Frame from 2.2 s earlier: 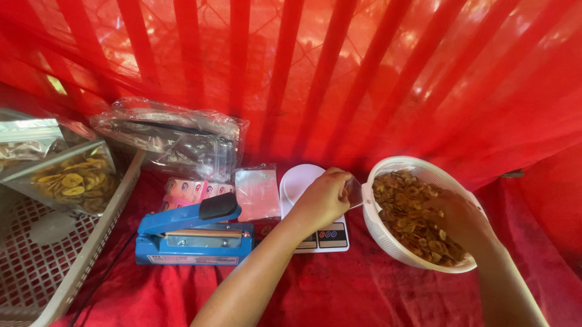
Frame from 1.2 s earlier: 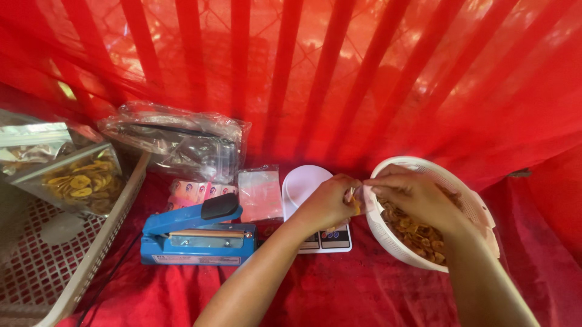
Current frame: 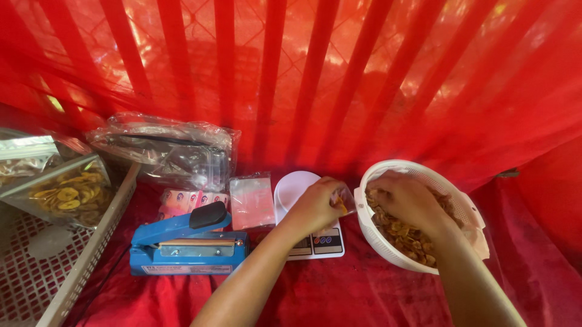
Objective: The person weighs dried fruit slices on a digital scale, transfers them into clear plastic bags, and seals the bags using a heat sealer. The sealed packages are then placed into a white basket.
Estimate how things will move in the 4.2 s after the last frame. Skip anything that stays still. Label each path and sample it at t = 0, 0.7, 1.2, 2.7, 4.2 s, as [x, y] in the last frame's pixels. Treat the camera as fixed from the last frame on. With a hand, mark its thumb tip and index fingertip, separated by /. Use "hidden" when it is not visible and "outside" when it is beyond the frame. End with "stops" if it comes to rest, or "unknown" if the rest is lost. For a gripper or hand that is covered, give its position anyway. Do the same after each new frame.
left hand: [341, 210]/[346, 198] [339, 207]/[341, 183] [343, 211]/[348, 198] [341, 211]/[349, 201] [341, 204]/[348, 182]
right hand: [373, 195]/[370, 183] [430, 201]/[424, 193] [391, 203]/[389, 197] [377, 192]/[364, 181] [421, 209]/[418, 192]

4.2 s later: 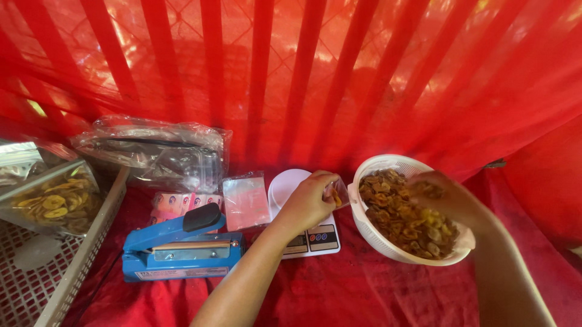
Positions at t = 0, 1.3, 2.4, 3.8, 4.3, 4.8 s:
right hand: [410, 203]/[406, 186] [380, 191]/[383, 181] [409, 219]/[401, 209] [358, 182]/[348, 178] [376, 185]/[375, 177] [389, 207]/[392, 203]

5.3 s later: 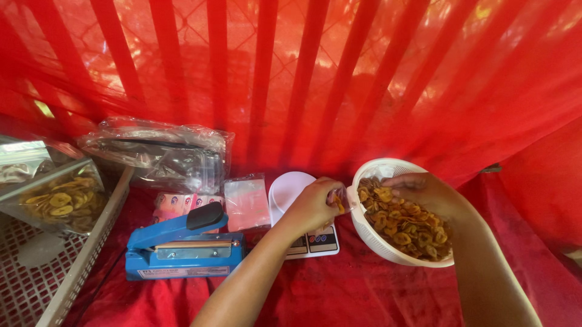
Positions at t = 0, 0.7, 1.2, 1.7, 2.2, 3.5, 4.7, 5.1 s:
small clear plastic bag of dried fruit slices: [339, 202] [335, 201] [311, 178] [302, 194] [302, 190] [302, 198] stops
left hand: [340, 211]/[342, 196] [332, 207]/[339, 196] [302, 185]/[310, 173] [299, 201]/[305, 197] [295, 214]/[305, 206] [289, 203]/[293, 195] [296, 206]/[301, 200] [296, 208]/[301, 203]
right hand: [393, 192]/[384, 185] [352, 201]/[342, 192] [337, 184]/[324, 178] [361, 202]/[356, 197] [413, 237]/[412, 218] [427, 206]/[420, 202] [412, 222]/[421, 202] [393, 209]/[394, 185]

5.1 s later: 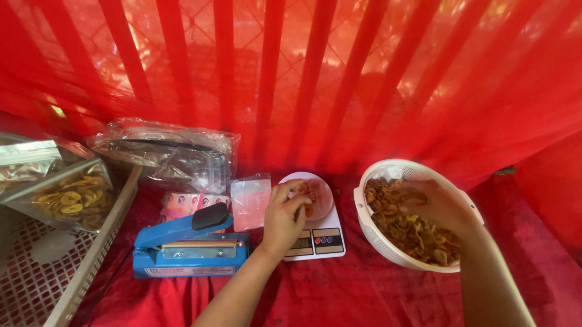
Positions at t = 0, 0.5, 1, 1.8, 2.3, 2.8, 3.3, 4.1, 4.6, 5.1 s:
right hand: [400, 209]/[402, 185] [413, 207]/[410, 196] [417, 208]/[415, 192] [428, 211]/[424, 201] [428, 207]/[425, 204] [322, 221]/[314, 208] [425, 202]/[429, 202] [419, 210]/[414, 200] [401, 215]/[398, 211] [335, 208]/[334, 200]

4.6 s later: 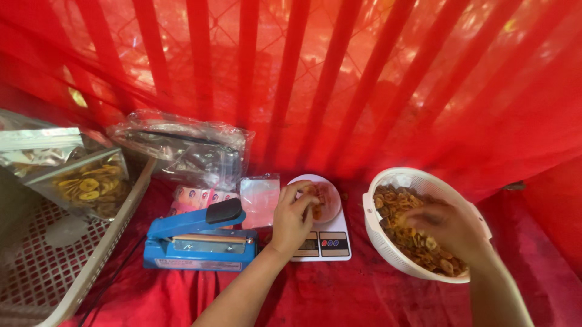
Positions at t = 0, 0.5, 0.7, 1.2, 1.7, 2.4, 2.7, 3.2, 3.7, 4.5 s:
small clear plastic bag of dried fruit slices: [318, 200] [317, 200] [316, 197] [318, 200] [331, 203] [325, 206] [333, 201] [313, 192] [318, 183] [310, 188]
left hand: [309, 206]/[314, 200] [307, 207]/[312, 200] [309, 204]/[314, 198] [319, 215]/[321, 213] [301, 202]/[304, 192] [306, 207]/[305, 199] [321, 193]/[312, 189] [309, 183]/[303, 174] [300, 172]/[313, 173] [286, 176]/[299, 175]
right hand: [411, 221]/[407, 217] [346, 210]/[346, 201] [405, 201]/[400, 188] [348, 239]/[331, 222] [361, 198]/[357, 194] [342, 205]/[348, 204] [356, 185]/[351, 174] [330, 181]/[325, 177] [332, 174]/[326, 166] [330, 173]/[324, 167]

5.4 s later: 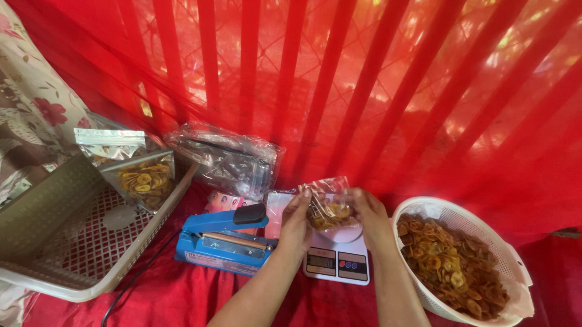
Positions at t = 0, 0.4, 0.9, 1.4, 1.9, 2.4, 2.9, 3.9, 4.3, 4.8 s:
small clear plastic bag of dried fruit slices: [328, 205] [325, 207] [316, 198] [321, 201] [326, 212] [337, 208] [328, 209] [249, 257] [217, 262] [218, 262]
left hand: [306, 194]/[315, 196] [300, 194]/[308, 193] [290, 190]/[299, 186] [300, 190]/[306, 190] [311, 195]/[316, 195] [313, 196]/[322, 193] [311, 194]/[318, 194] [240, 265]/[248, 250] [202, 281]/[207, 262] [217, 277]/[214, 259]
right hand: [358, 192]/[346, 193] [358, 193]/[343, 196] [348, 198]/[342, 199] [345, 200]/[345, 189] [347, 197]/[341, 193] [362, 190]/[352, 191] [348, 195]/[343, 191] [276, 206]/[269, 202] [233, 263]/[222, 254] [233, 289]/[216, 265]

